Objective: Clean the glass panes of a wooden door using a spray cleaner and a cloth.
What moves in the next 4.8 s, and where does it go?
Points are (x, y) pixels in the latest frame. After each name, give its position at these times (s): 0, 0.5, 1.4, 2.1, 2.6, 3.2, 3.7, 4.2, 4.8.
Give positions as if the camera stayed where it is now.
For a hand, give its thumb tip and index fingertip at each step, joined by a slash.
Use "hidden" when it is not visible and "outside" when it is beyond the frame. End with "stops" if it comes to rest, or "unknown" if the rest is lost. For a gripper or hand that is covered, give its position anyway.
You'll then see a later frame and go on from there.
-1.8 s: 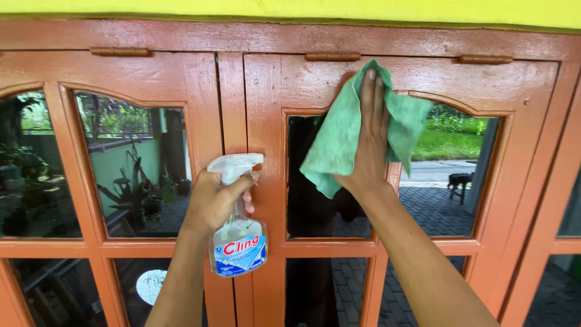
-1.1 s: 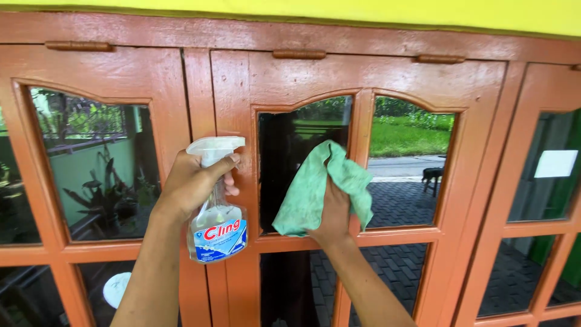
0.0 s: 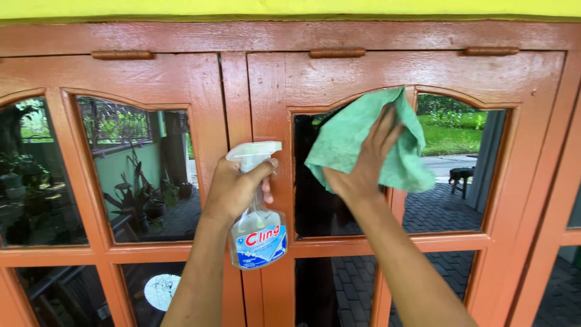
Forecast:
green cloth: (367, 141) (305, 163) (340, 165) (328, 182) (331, 246) (359, 134) (332, 247) (365, 138) (355, 174)
left hand: (276, 166)/(275, 188) (275, 167)/(277, 182) (281, 167)/(272, 194) (281, 170)/(274, 197) (276, 166)/(276, 170) (282, 169)/(276, 194) (280, 167)/(273, 195) stops
right hand: (319, 165)/(385, 110) (265, 174)/(298, 126) (319, 168)/(319, 130) (304, 193)/(305, 157) (321, 259)/(312, 230) (332, 136)/(332, 98) (315, 274)/(307, 238) (352, 144)/(362, 108) (335, 179)/(350, 139)

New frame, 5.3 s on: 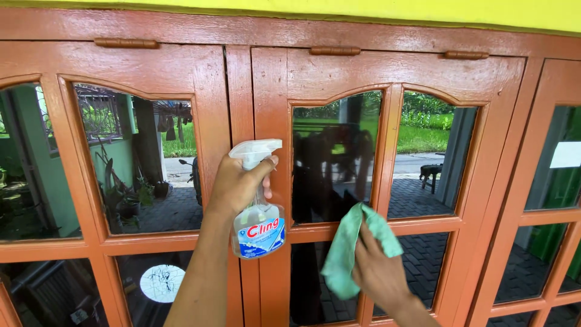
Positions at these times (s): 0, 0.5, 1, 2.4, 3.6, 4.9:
clear Cling spray bottle: (258, 207) (258, 206) (256, 207) (255, 213) (286, 243) (266, 195)
green cloth: (357, 247) (351, 137) (306, 164) (326, 206) (333, 246) (354, 141)
left hand: (276, 159)/(272, 164) (279, 162)/(274, 186) (278, 167)/(272, 192) (281, 168)/(281, 176) (284, 210)/(281, 175) (281, 158)/(281, 162)
right hand: (360, 261)/(353, 227) (373, 130)/(345, 111) (331, 142)/(319, 118) (306, 230)/(302, 188) (327, 269)/(326, 244) (329, 138)/(345, 101)

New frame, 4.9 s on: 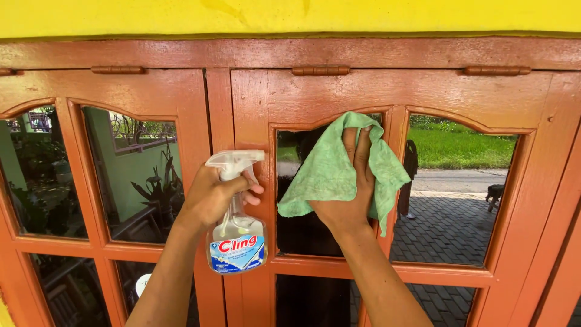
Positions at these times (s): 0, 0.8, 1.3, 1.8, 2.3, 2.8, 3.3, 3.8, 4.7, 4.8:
clear Cling spray bottle: (236, 220) (237, 225) (234, 227) (234, 226) (226, 230) (226, 230) (223, 228) stops
green cloth: (343, 170) (348, 246) (319, 180) (311, 266) (297, 224) (295, 186) (367, 173) (348, 222) (352, 146) (348, 155)
left hand: (256, 182)/(260, 186) (251, 188)/(255, 186) (250, 189)/(255, 188) (251, 189)/(254, 190) (250, 192)/(253, 200) (251, 194)/(252, 207) (242, 193)/(251, 201) stops
right hand: (315, 164)/(337, 124) (320, 253)/(352, 214) (286, 192)/(305, 145) (289, 272)/(280, 244) (290, 220)/(278, 192) (288, 178)/(272, 148) (354, 170)/(354, 138) (340, 228)/(347, 194) (327, 147)/(347, 105) (325, 157)/(343, 115)

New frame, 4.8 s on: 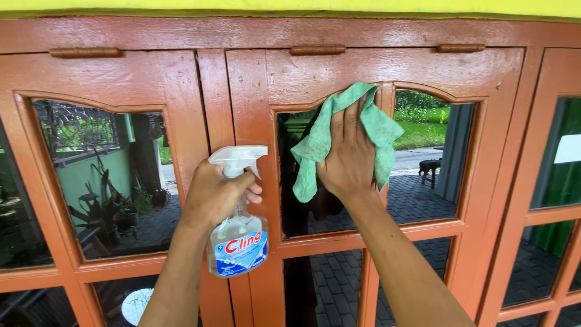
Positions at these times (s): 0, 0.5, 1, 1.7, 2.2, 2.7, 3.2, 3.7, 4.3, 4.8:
green cloth: (346, 136) (340, 187) (341, 228) (340, 105) (331, 171) (340, 215) (349, 115) (348, 139) (342, 188) (343, 263)
left hand: (254, 181)/(263, 188) (255, 181)/(261, 185) (251, 179)/(258, 177) (254, 181)/(263, 188) (255, 183)/(263, 189) (255, 178)/(264, 186) (260, 180)/(268, 190) (257, 184)/(264, 189) (255, 186)/(262, 189) (250, 185)/(257, 183)
right hand: (323, 141)/(338, 99) (323, 191)/(332, 154) (310, 237)/(332, 197) (313, 120)/(324, 70) (311, 189)/(311, 154) (331, 233)/(324, 196) (338, 135)/(346, 79) (338, 156)/(338, 106) (328, 210)/(331, 161) (319, 281)/(332, 234)

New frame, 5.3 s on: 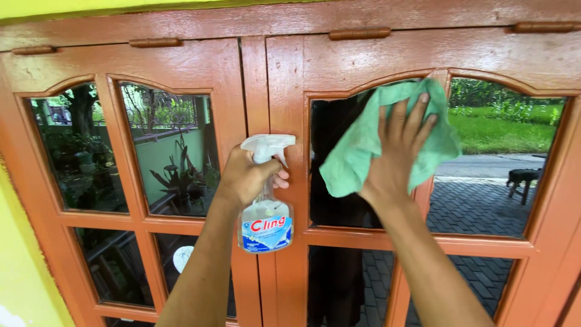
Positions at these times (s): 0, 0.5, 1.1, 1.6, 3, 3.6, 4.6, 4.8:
green cloth: (390, 136) (320, 148) (326, 250) (343, 128) (360, 116) (343, 179) (349, 124) (343, 135)
left hand: (280, 168)/(285, 167) (287, 160)/(289, 162) (278, 163)/(281, 161) (280, 163)/(285, 168) (280, 167)/(287, 173) (277, 169)/(280, 171) (277, 175)/(283, 182) (275, 177)/(282, 182)
right hand: (367, 136)/(375, 104) (294, 146)/(294, 115) (307, 246)/(312, 208) (342, 134)/(321, 102) (342, 139)/(332, 88) (327, 208)/(320, 161) (330, 151)/(330, 97) (327, 153)/(322, 106)

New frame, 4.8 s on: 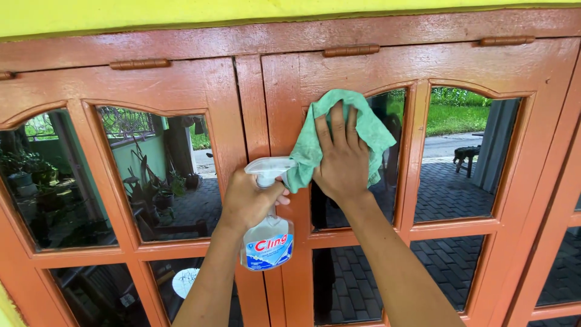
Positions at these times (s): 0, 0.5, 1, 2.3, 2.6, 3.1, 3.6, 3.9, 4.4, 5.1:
green cloth: (340, 138) (332, 176) (337, 225) (369, 148) (370, 156) (369, 172) (363, 195) (364, 211) (381, 188) (360, 215)
left hand: (282, 189)/(289, 193) (282, 189)/(288, 193) (278, 184)/(284, 183) (285, 188)/(290, 193) (283, 188)/(290, 192) (284, 187)/(291, 190) (287, 189)/(293, 194) (285, 189)/(291, 188) (282, 188)/(294, 167) (287, 192)/(292, 193)
right hand: (325, 156)/(318, 111) (324, 193)/(311, 154) (325, 244)/(316, 212) (353, 157)/(360, 120) (356, 166)/(359, 126) (352, 183)/(354, 143) (350, 204)/(350, 164) (351, 225)/(352, 188) (348, 204)/(371, 166) (350, 239)/(347, 200)

